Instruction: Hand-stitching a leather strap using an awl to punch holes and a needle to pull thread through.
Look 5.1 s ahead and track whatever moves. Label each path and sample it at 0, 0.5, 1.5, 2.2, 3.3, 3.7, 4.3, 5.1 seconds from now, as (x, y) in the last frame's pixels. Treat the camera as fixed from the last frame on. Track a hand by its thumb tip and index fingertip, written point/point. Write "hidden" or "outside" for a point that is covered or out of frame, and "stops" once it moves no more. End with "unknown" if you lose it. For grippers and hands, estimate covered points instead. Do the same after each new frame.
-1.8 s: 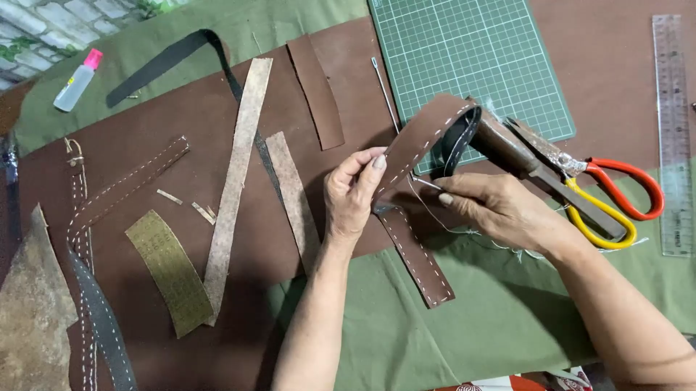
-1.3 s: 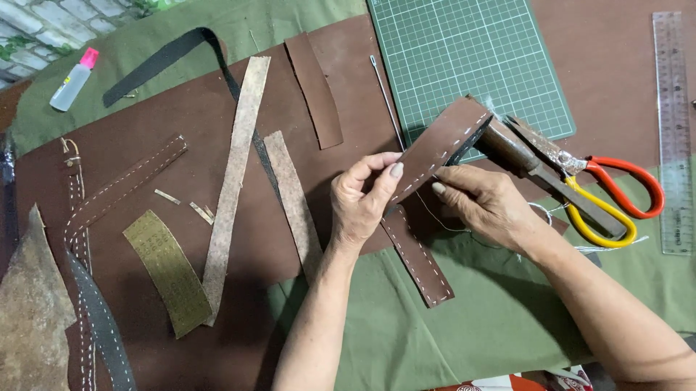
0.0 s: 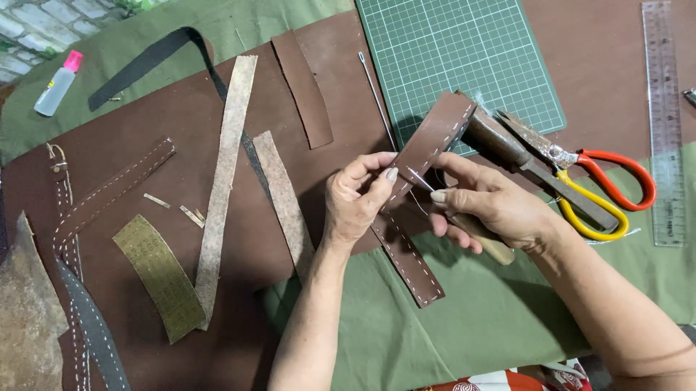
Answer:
long brown leather strap with white stitching: (432, 136) (439, 139) (456, 156) (459, 160) (486, 157) (488, 137) (472, 140) (469, 142)
awl with wooden handle: (476, 231) (473, 230) (474, 237) (476, 242) (441, 207) (447, 208) hidden hidden
left hand: (394, 176)/(393, 160) (400, 177)/(400, 163) (402, 178)/(403, 165) (403, 176)/(406, 171) (412, 176)/(427, 182) (438, 188)/(450, 193) (488, 252)/(463, 249) (436, 176)/(441, 195)
right hand: (438, 199)/(418, 176) (435, 199)/(412, 163) (432, 198)/(409, 168) (430, 196)/(409, 160) (461, 219)/(465, 228) (475, 164)/(470, 197) (467, 172)/(465, 176) (450, 176)/(454, 186)

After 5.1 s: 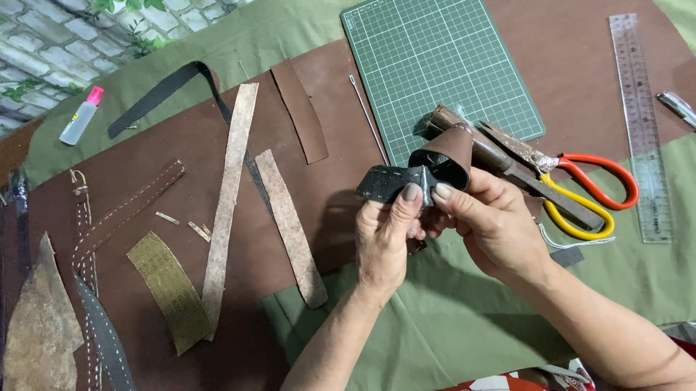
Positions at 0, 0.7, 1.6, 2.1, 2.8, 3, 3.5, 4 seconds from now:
long brown leather strap with white stitching: (444, 154) (447, 166) (434, 191) (432, 191) (418, 162) (414, 161) (399, 173) (424, 243)
awl with wooden handle: hidden hidden hidden hidden hidden hidden (481, 202) (489, 265)
left hand: (417, 187)/(423, 205) (399, 190)/(422, 202) (409, 213)/(385, 194) (410, 218)/(385, 197) (393, 186)/(398, 186) (374, 174)/(393, 196) (349, 174)/(370, 200) (402, 274)/(354, 209)
right hand: (427, 186)/(432, 196) (441, 194)/(440, 211) (440, 213)/(443, 230) (442, 215)/(443, 231) (418, 216)/(423, 191) (402, 218)/(397, 200) (435, 206)/(434, 174) (452, 253)/(445, 248)

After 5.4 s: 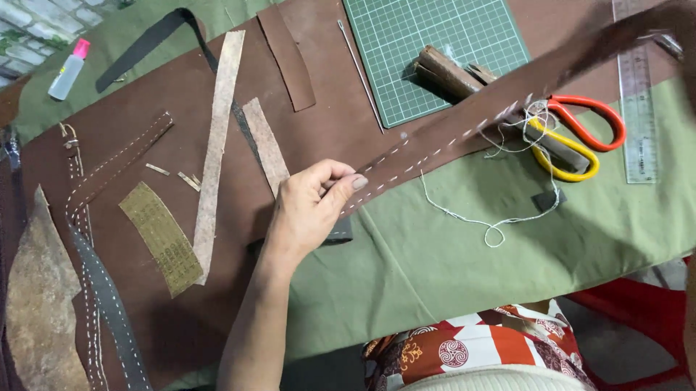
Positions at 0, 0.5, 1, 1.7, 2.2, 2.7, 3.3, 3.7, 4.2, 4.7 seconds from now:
long brown leather strap with white stitching: (478, 116) (482, 115) (476, 115) (469, 115) (454, 110) (451, 109) (460, 97) (470, 90) (438, 90) (435, 109)
awl with wooden handle: hidden (472, 209) (481, 197) (393, 373) (501, 127) (392, 152) (404, 133) (406, 124) (405, 140) (401, 162)
needle with white thread: (478, 223) (442, 197) (445, 193) (384, 280) (378, 269) (378, 269) (378, 269) (353, 254) (285, 194) (265, 142)
left hand: (358, 180)/(356, 182) (357, 230)/(351, 178) (468, 284)/(418, 233) (346, 146)/(366, 141) (341, 166)/(337, 170) (387, 204)/(368, 200) (402, 183)/(364, 160) (362, 163)/(367, 163) (239, 132)/(244, 136) (154, 141)/(150, 110)

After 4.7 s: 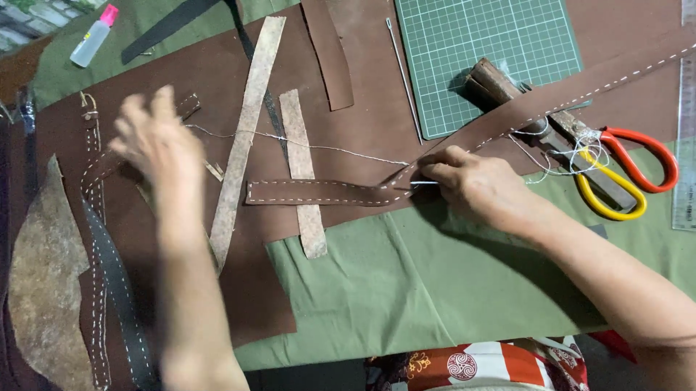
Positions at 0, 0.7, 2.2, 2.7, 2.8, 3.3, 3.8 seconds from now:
long brown leather strap with white stitching: (478, 133) (477, 160) (461, 157) stops
awl with wooden handle: (433, 182) (510, 130) (514, 165) (550, 109) (539, 113) (524, 120) (523, 122)
left hand: (177, 130)/(176, 96) (400, 171)/(381, 165) (405, 153)/(406, 155) (438, 192)/(438, 168) stops
right hand: (445, 184)/(422, 172) (517, 146)/(541, 148) (500, 211)/(486, 138) (508, 108)/(499, 115) (499, 113)/(489, 120) (486, 125)/(480, 127) (481, 129)/(477, 130)

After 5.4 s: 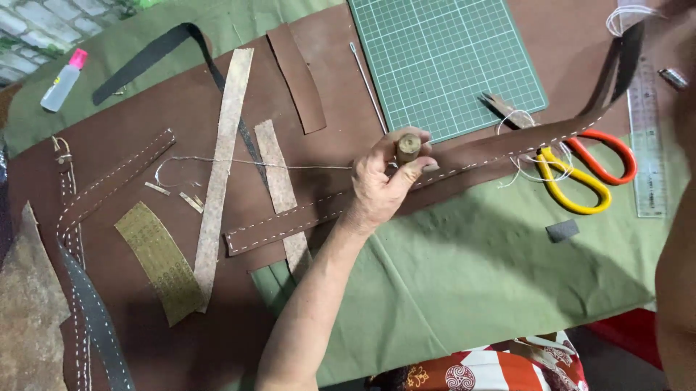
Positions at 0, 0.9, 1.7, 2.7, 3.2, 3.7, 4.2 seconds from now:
awl with wooden handle: (407, 150) (399, 150) (392, 132) (370, 129) (377, 131) (397, 141) (405, 144)
rusty metal bar hammer: hidden (505, 134) (470, 226) (472, 225) (472, 225) (482, 240) (499, 114)
left hand: (433, 160)/(426, 140) (422, 159)/(421, 133) (416, 149)/(400, 122) (390, 136)/(378, 114) (399, 140)/(388, 118) (421, 156)/(407, 130) (421, 155)/(411, 137)

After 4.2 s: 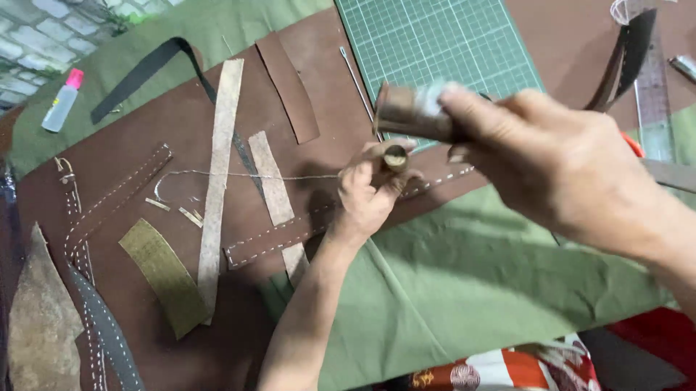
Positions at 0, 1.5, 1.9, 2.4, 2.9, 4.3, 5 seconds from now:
awl with wooden handle: (394, 161) (401, 157) (357, 147) (371, 152) (378, 154) (392, 181) (391, 178)
rusty metal bar hammer: (489, 128) (482, 231) (481, 231) (478, 230) (477, 228) (486, 167) (478, 166)
left hand: (411, 171)/(399, 154) (417, 174)/(405, 152) (381, 157)/(365, 134) (394, 165)/(383, 142) (401, 165)/(391, 147) (426, 175)/(418, 156) (417, 168)/(424, 165)
right hand: (474, 163)/(452, 102) (447, 254)/(449, 230) (446, 254)/(445, 227) (443, 250)/(442, 225) (440, 249)/(442, 224) (472, 193)/(467, 125) (485, 125)/(486, 153)

